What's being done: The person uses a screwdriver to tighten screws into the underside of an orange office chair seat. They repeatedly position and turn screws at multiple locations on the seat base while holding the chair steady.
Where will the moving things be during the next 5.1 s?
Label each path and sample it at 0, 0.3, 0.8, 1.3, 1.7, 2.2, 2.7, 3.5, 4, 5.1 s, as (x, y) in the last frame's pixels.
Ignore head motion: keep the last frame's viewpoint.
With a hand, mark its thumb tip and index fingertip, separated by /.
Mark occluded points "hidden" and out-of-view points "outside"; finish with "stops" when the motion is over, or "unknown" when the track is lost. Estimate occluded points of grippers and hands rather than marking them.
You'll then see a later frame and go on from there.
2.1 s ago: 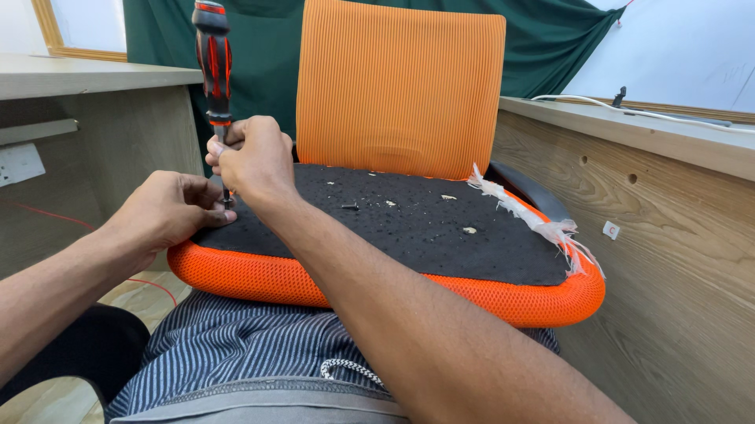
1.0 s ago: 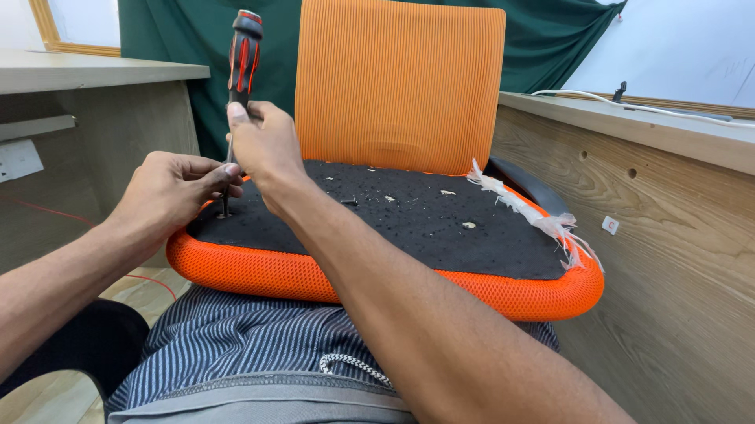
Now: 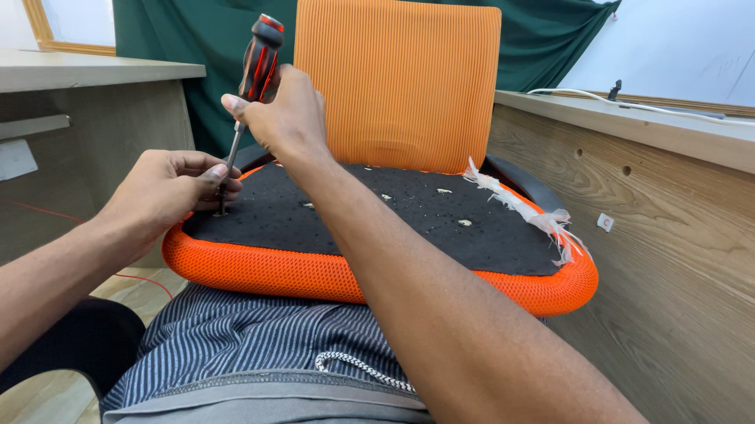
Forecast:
red and black screwdriver: (244, 108) (253, 104) (255, 108) (257, 110) (256, 111) (257, 113) (252, 110) (257, 112) (262, 114) (254, 110)
left hand: (225, 168)/(237, 176) (221, 166)/(234, 183) (219, 174)/(230, 188) (229, 195)/(229, 190) (202, 204)/(227, 182) (201, 203)/(228, 184) (203, 202)/(232, 183) (208, 204)/(235, 185) (207, 206)/(234, 186) (221, 201)/(233, 190)
right hand: (231, 104)/(254, 100) (247, 96)/(250, 95) (240, 99)/(256, 106) (237, 98)/(268, 106) (243, 95)/(264, 98) (252, 96)/(280, 98) (244, 87)/(273, 83) (236, 99)/(274, 92) (252, 90)/(264, 97) (247, 96)/(258, 93)

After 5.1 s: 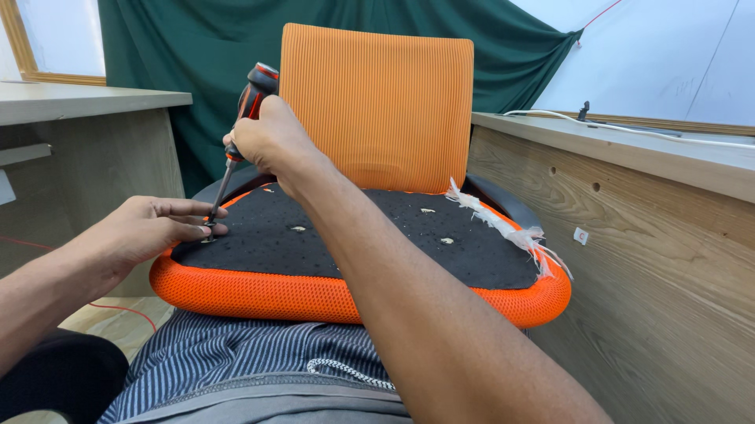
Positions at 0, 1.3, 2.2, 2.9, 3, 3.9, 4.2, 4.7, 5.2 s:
right hand: (231, 128)/(241, 126) (219, 115)/(252, 103) (211, 124)/(240, 103) (215, 124)/(257, 115) (211, 122)/(247, 122) (229, 131)/(256, 130) (226, 132)/(258, 121) (228, 130)/(256, 143) (224, 125)/(257, 137)

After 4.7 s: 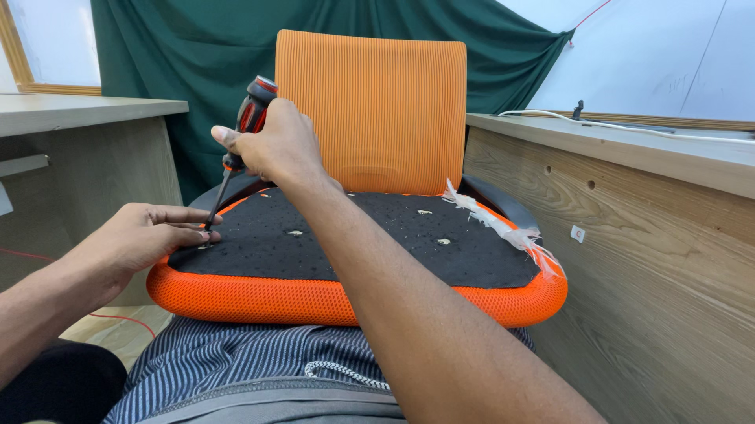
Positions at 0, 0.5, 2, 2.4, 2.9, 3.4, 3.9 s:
left hand: (199, 233)/(211, 227) (202, 236)/(215, 225) (203, 237)/(217, 229) (205, 236)/(215, 228) (184, 245)/(215, 225) stops
right hand: (222, 136)/(251, 148) (219, 130)/(251, 142) (231, 133)/(240, 135) (213, 131)/(237, 142) (212, 127)/(231, 123) (223, 130)/(237, 135) (221, 132)/(231, 136)

